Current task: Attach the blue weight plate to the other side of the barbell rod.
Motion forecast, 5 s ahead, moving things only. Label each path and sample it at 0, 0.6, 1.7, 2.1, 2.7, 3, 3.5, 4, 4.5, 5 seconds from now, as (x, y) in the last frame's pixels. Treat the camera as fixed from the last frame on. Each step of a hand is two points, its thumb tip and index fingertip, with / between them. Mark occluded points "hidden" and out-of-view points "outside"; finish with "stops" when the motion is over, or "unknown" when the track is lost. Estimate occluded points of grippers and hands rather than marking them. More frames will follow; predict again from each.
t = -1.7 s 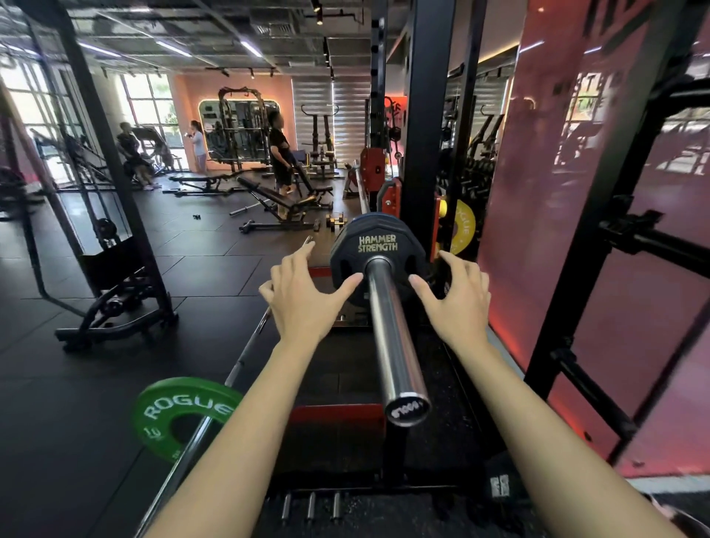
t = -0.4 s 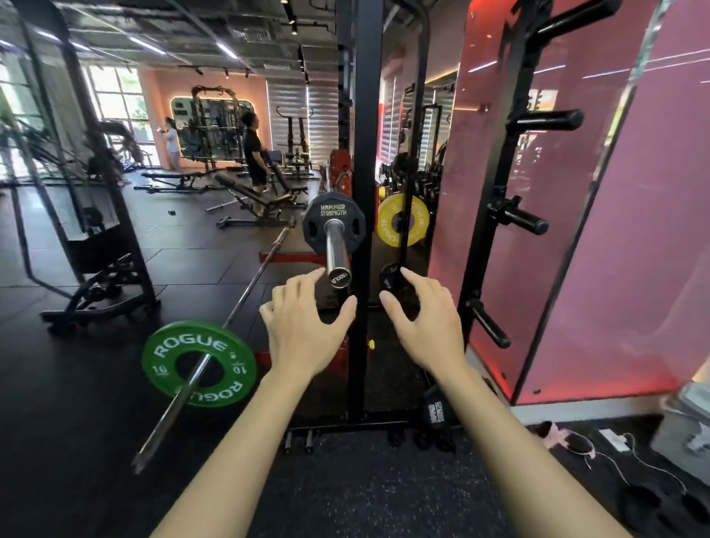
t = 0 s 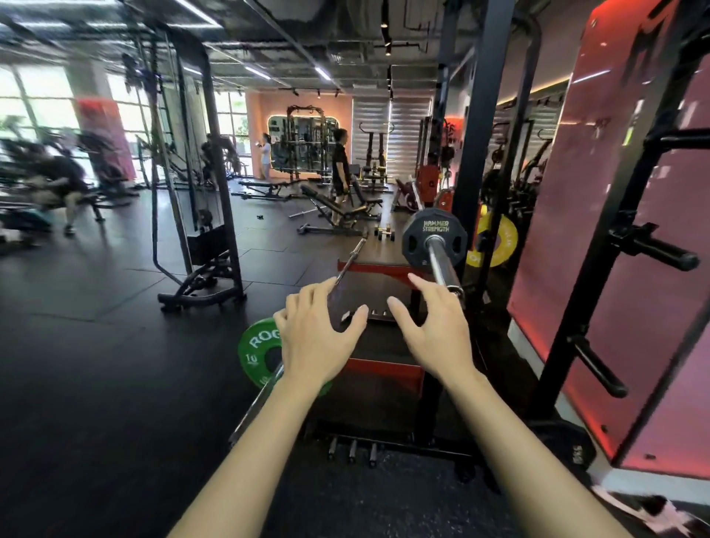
left hand: (363, 305)/(335, 277) (141, 291)/(121, 273) (100, 207)/(88, 199) (153, 189)/(149, 183) (214, 182)/(211, 178) (228, 180)/(226, 176) (256, 181)/(256, 179) (285, 174)/(285, 172) (320, 173)/(322, 171) (362, 171)/(365, 169)
right hand: (394, 299)/(412, 274) (190, 280)/(213, 256) (120, 207)/(134, 197) (169, 191)/(182, 184) (224, 182)/(233, 177) (236, 180)/(244, 176) (263, 182)/(271, 180) (290, 175)/(296, 173) (324, 173)/(330, 172) (366, 173)/(372, 172)

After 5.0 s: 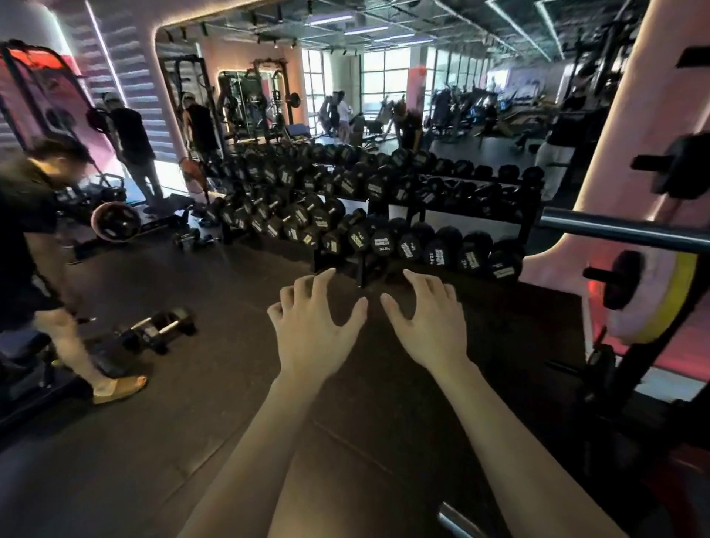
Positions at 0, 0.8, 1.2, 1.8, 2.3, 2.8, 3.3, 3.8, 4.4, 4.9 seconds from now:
blue Rogue weight plate: (680, 167) (680, 167) (680, 167) (680, 167) (680, 167) (680, 167) (678, 168) (656, 166) (607, 171) (550, 189)
left hand: (360, 298)/(329, 270) (397, 198)/(391, 187) (441, 175)/(438, 168) (517, 160)/(527, 156) (580, 163)/(591, 155) (634, 152)/(649, 148) (670, 162)/(678, 158) (650, 153)/(660, 157) (613, 159)/(623, 160) (568, 174)/(581, 177)
right hand: (386, 296)/(408, 271) (413, 201)/(431, 195) (453, 181)/(468, 177) (528, 164)/(549, 164) (597, 163)/(620, 160) (649, 160)/(675, 158) (676, 162)/(693, 162) (659, 162)/(671, 164) (602, 171)/(609, 171) (533, 193)/(537, 193)

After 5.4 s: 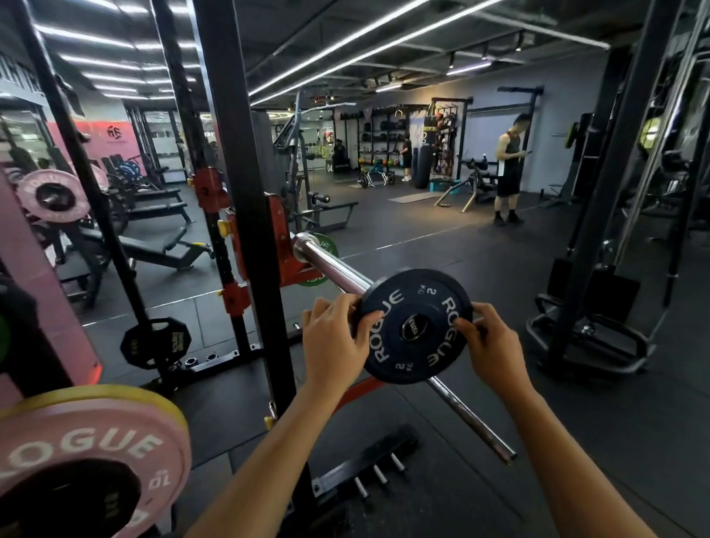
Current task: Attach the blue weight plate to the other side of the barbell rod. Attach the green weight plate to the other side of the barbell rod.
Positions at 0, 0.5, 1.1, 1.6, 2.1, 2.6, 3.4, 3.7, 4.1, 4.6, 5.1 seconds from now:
blue Rogue weight plate: (415, 326) (414, 324) (390, 313) (365, 293) (325, 262) (309, 250) stops
left hand: (379, 313)/(361, 309) (385, 314)/(366, 307) (377, 292)/(355, 283) (356, 270)/(336, 263) (304, 264)/(271, 253) (290, 246)/(251, 239) (338, 268)/(305, 257) (368, 280)/(334, 271) (429, 337)/(379, 319) outside unknown
right hand: (457, 319)/(463, 311) (453, 321)/(457, 313) (416, 308)/(421, 299) (390, 298)/(395, 281) (345, 251)/(361, 234) (326, 236)/(347, 221) (382, 253)/(389, 239) (429, 270)/(433, 252) (473, 313)/(470, 283) (99, 533)/(135, 430) outside

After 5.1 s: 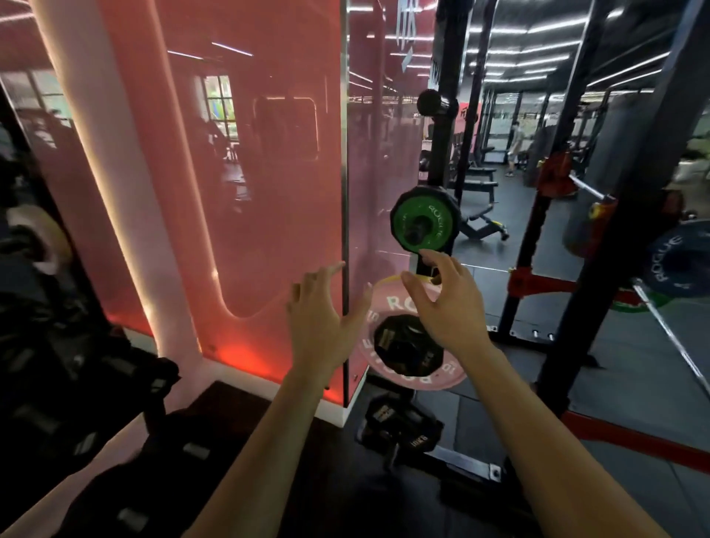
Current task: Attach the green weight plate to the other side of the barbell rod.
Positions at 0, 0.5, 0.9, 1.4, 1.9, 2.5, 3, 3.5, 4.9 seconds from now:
small green Rogue weight plate: (423, 223) (423, 223) (423, 224) (428, 229) (426, 235) (433, 233) (609, 336) outside outside
left hand: (369, 286)/(345, 266) (388, 228)/(376, 222) (395, 221)/(390, 215) (401, 221)/(395, 217) (399, 222)/(393, 221) (401, 217)/(393, 215) (577, 301)/(557, 292) outside outside
right hand: (409, 273)/(423, 252) (438, 221)/(450, 212) (435, 223)/(452, 215) (435, 224)/(455, 217) (437, 225)/(449, 223) (446, 224)/(461, 218) (682, 354)/outside outside outside

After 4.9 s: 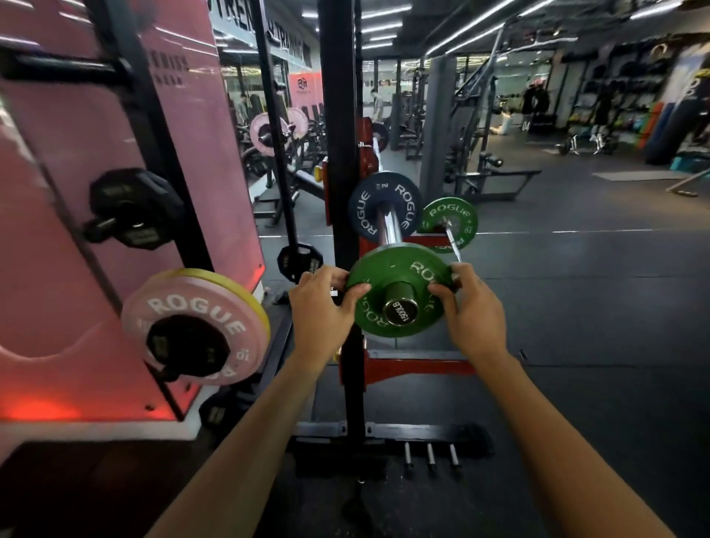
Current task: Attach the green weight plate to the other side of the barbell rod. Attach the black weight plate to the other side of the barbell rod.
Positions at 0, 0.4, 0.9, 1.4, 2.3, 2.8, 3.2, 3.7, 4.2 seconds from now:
small green Rogue weight plate: (398, 291) (394, 264) (389, 226) (388, 212) stops
left hand: (369, 284)/(350, 283) (369, 256)/(351, 255) (369, 216)/(354, 217) (369, 200)/(337, 186) (370, 233)/(350, 216) (371, 291)/(352, 267) (225, 306)/(211, 275) outside outside
right hand: (433, 282)/(447, 273) (425, 257)/(437, 253) (410, 217)/(421, 213) (404, 203)/(436, 183) (423, 234)/(436, 213) (436, 287)/(452, 258) (278, 290)/(302, 251) outside (18, 255)/(42, 228)

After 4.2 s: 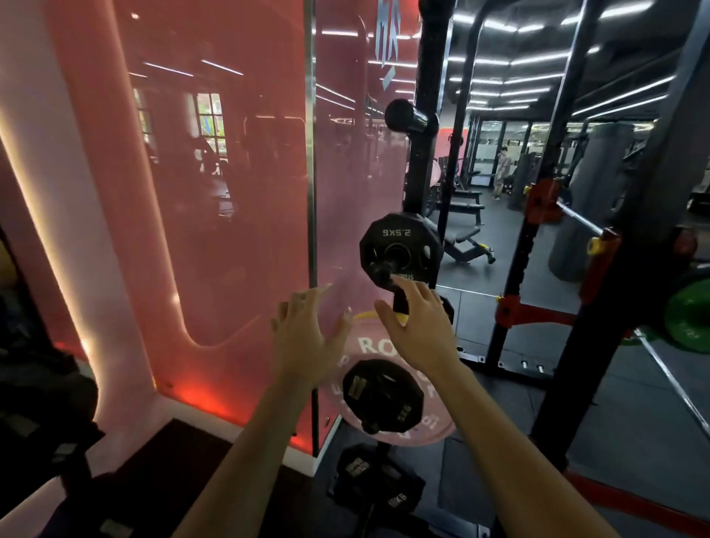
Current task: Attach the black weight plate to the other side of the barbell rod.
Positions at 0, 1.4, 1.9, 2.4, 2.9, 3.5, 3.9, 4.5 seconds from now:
black 2.5 kg Hammer Strength plate: (399, 254) (397, 262) (384, 301) (610, 503) outside outside outside outside
left hand: (347, 309)/(330, 286) (363, 260)/(359, 244) (344, 280)/(347, 262) (527, 424)/(527, 384) outside outside outside outside
right hand: (379, 300)/(393, 273) (425, 266)/(437, 251) (431, 314)/(448, 298) outside outside outside outside outside

